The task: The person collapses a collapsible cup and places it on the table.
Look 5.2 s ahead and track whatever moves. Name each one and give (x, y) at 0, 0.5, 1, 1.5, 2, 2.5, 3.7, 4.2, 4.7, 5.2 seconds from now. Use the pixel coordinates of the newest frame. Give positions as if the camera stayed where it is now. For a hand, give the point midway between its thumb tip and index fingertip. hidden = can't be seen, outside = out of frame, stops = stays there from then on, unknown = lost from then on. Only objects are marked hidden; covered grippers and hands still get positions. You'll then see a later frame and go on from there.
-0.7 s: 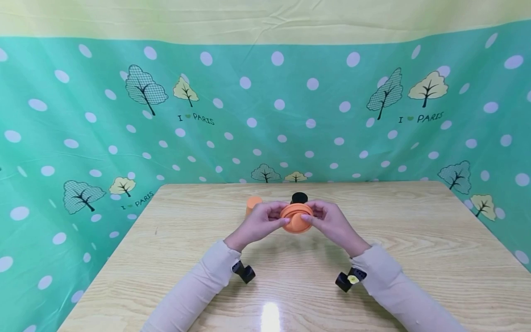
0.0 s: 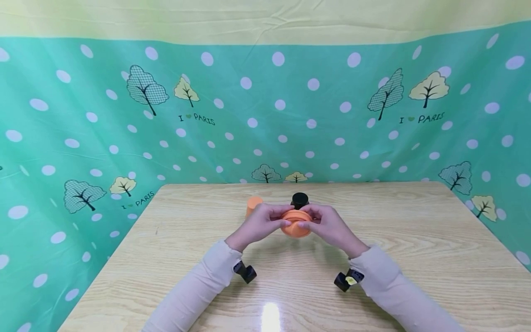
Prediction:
orange collapsible cup: (296, 223) (297, 216) (297, 218) (298, 217) (298, 216) (298, 216) (301, 212) (299, 214) (308, 215) (337, 209)
left hand: (291, 216) (289, 213) (289, 215) (289, 215) (288, 214) (287, 214) (288, 209) (289, 213) (297, 213) (299, 205)
right hand: (294, 221) (299, 212) (298, 213) (299, 213) (299, 214) (298, 213) (301, 208) (299, 212) (306, 215) (335, 208)

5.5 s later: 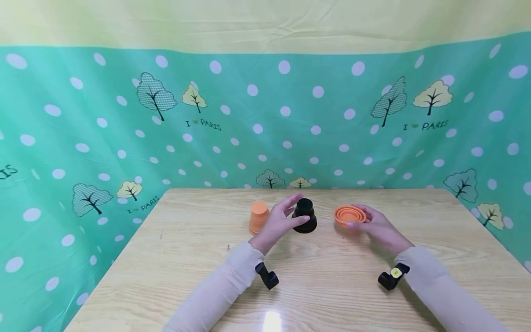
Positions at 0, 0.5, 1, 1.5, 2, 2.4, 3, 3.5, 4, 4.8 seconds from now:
right hand: (349, 215) (352, 217) (353, 220) (353, 221) (354, 221) (355, 222) (356, 218) (339, 209) (317, 209) (315, 208)

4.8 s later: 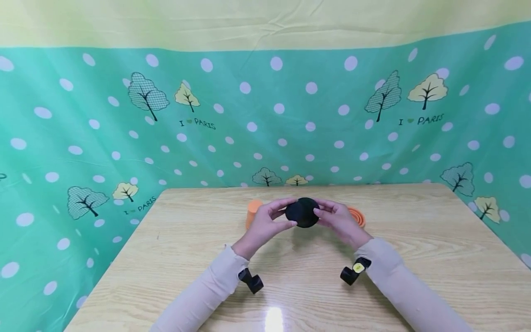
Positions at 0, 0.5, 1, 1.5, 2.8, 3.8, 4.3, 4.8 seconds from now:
black collapsible cup: (303, 212) (301, 224) (302, 229) (300, 227) (308, 214) (300, 220) (298, 224) (302, 215)
left hand: (295, 211) (293, 208) (298, 217) (295, 214) (294, 208) (290, 206) (295, 208) (290, 200)
right hand: (310, 206) (307, 214) (305, 216) (300, 215) (310, 202) (302, 210) (297, 214) (304, 205)

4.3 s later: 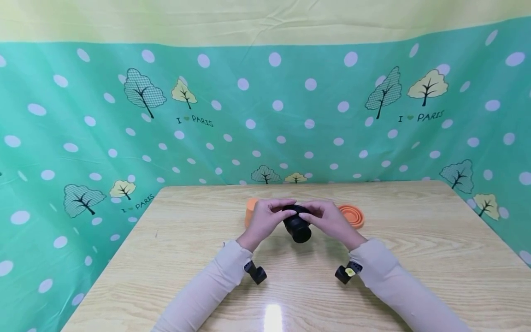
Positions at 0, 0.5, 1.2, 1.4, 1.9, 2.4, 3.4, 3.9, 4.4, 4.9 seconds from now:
black collapsible cup: (297, 222) (301, 213) (299, 214) (298, 213) (296, 215) (297, 219) (302, 210) (300, 212) (299, 219) (299, 219)
right hand: (295, 212) (303, 203) (304, 204) (304, 204) (304, 208) (295, 208) (305, 198) (304, 201) (298, 207) (297, 207)

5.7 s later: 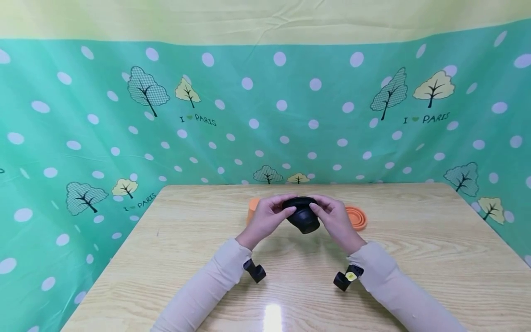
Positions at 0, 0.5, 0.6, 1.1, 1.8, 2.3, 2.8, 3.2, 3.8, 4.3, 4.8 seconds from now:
left hand: (293, 203) (295, 206) (296, 206) (294, 205) (293, 205) (293, 208) (292, 205) (293, 207) (295, 211) (295, 215) (294, 205)
right hand: (306, 201) (302, 206) (300, 207) (298, 211) (302, 206) (301, 208) (302, 204) (303, 206) (300, 212) (300, 216) (303, 210)

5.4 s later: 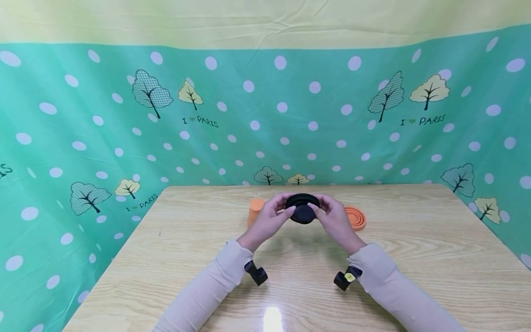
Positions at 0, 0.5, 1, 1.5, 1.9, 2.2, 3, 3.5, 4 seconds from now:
right hand: (306, 204) (304, 203) (297, 216) (297, 216) (303, 207) (304, 208) (301, 208) (295, 213) (300, 205)

